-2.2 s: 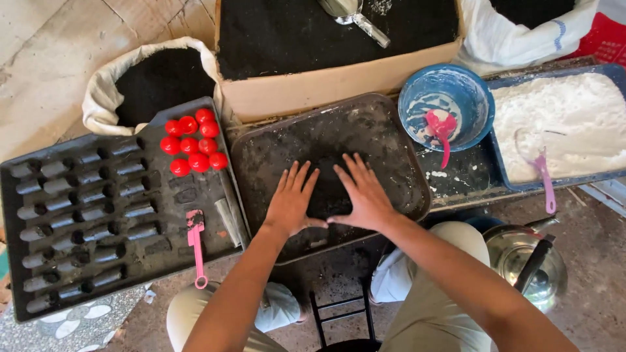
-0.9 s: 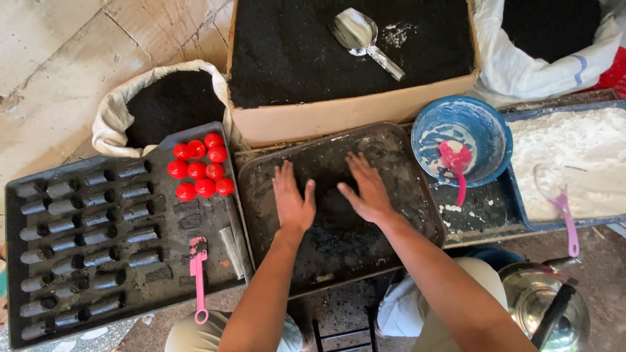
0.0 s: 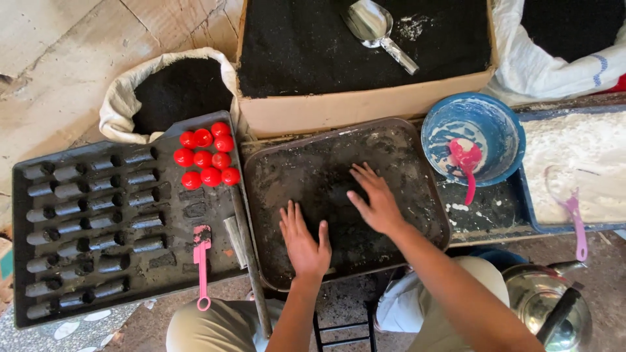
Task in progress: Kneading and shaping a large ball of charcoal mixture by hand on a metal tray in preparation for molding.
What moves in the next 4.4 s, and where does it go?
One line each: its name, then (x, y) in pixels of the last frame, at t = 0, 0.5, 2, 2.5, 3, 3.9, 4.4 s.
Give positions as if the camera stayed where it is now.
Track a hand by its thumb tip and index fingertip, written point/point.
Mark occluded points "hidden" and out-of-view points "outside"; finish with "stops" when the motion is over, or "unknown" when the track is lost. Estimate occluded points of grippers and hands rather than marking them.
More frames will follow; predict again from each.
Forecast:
left hand: (323, 220)/(296, 202) (312, 210)/(294, 192) (305, 219)/(303, 212) (327, 206)/(318, 201) (341, 194)/(327, 169) (330, 187)/(335, 197) (320, 186)/(329, 202)
right hand: (348, 193)/(350, 170) (343, 198)/(348, 173) (344, 197)/(349, 174) (346, 196)/(349, 175) (344, 259)/(345, 184) (322, 223)/(335, 195) (329, 215)/(345, 211)

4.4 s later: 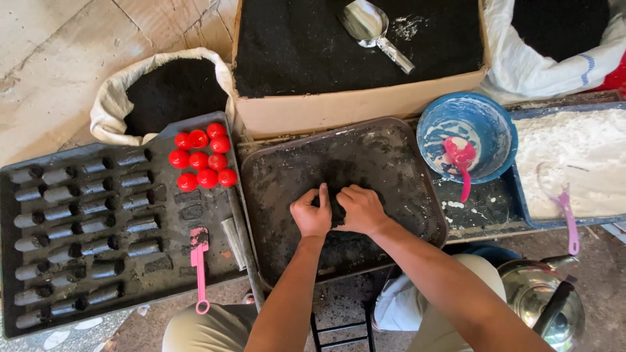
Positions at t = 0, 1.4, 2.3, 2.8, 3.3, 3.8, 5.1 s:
black charcoal mixture lump: (335, 203) (336, 198) (333, 195) (341, 205) (348, 208) (336, 197) (322, 210)
left hand: (319, 185)/(328, 200) (331, 205)/(325, 190) (325, 189)/(323, 205) (309, 187)/(313, 195) (306, 204)/(301, 195) (325, 194)/(320, 180) (299, 214)/(300, 198)
right hand: (329, 213)/(344, 209) (332, 198)/(335, 187) (336, 185)/(346, 199) (366, 163)/(367, 183) (385, 180)/(388, 167) (346, 189)/(341, 173) (322, 237)/(306, 190)

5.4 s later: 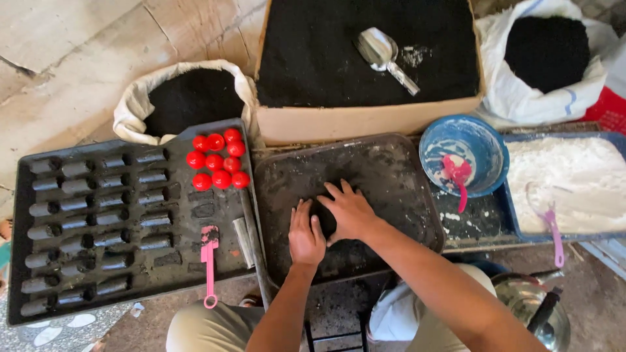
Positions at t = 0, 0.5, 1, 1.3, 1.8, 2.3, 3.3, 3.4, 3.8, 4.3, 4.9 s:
black charcoal mixture lump: (327, 215) (329, 211) (328, 207) (330, 207) (337, 209) (341, 213) (337, 209) stops
right hand: (331, 243)/(320, 198) (324, 219)/(331, 205) (327, 214)/(336, 207) (325, 210)/(335, 206) (328, 217)/(335, 201) (337, 210)/(343, 202) (330, 200)/(338, 209) (330, 198)/(338, 208) (327, 195)/(336, 205) (325, 190)/(336, 201) (334, 207)/(339, 203)

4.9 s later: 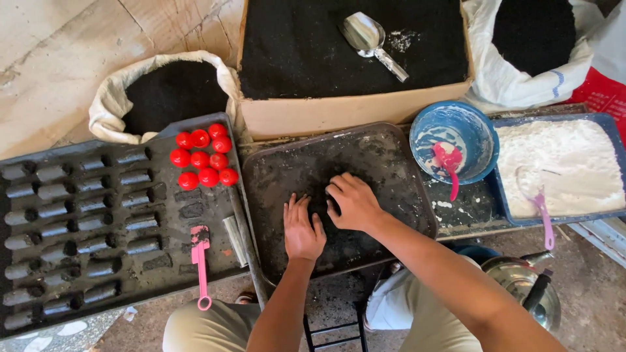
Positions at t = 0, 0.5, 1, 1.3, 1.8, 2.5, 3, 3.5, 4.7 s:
black charcoal mixture lump: (331, 200) (330, 202) (330, 202) (330, 201) (331, 200) (333, 203) (343, 200) (345, 189) (339, 199)
left hand: (315, 213)/(310, 200) (316, 213)/(310, 199) (316, 214)/(310, 199) (316, 215)/(311, 199) (316, 216)/(312, 200) (317, 218)/(312, 200) (314, 190)/(302, 174) (334, 183)/(335, 178) (344, 220)/(330, 194)
right hand: (327, 201)/(331, 196) (330, 207)/(335, 205) (326, 199)/(337, 205) (325, 198)/(335, 203) (325, 193)/(334, 202) (320, 189)/(332, 196) (366, 171)/(365, 158) (340, 178)/(340, 178) (344, 195)/(340, 179)

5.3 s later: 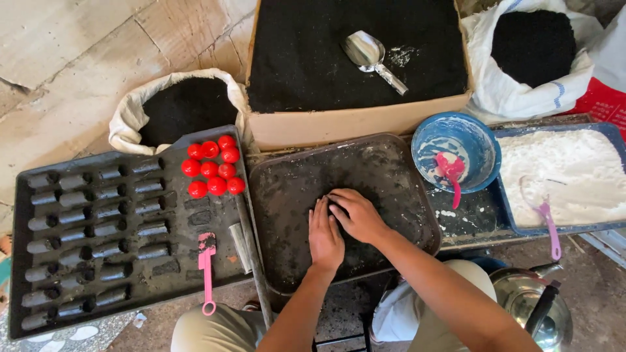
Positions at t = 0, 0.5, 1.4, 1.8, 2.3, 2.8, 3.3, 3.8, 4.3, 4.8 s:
left hand: (331, 214)/(329, 198) (317, 216)/(320, 202) (308, 216)/(301, 205) (312, 218)/(308, 205) stops
right hand: (332, 206)/(329, 197) (324, 224)/(326, 200) (317, 214)/(329, 217) (316, 205)/(328, 211) (319, 194)/(331, 204) (333, 215)/(331, 202) (327, 205)/(335, 205) (326, 199)/(333, 203) (325, 194)/(334, 201) (327, 200)/(340, 205)

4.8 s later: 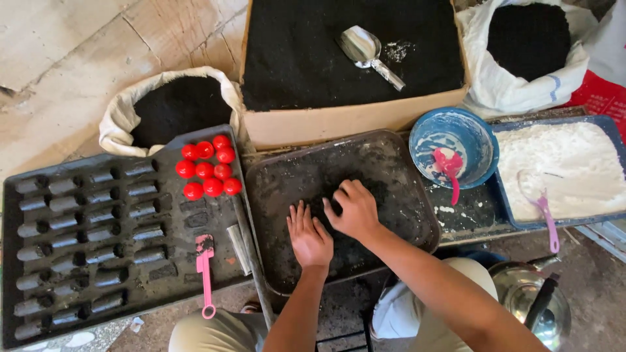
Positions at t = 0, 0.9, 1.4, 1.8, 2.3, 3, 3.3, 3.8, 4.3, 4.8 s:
right hand: (325, 200)/(338, 205) (316, 212)/(327, 185) (320, 210)/(326, 202) (317, 201)/(328, 207) (317, 196)/(327, 204) (319, 196)/(329, 203) (318, 194)/(326, 186) (324, 205)/(342, 179) stops

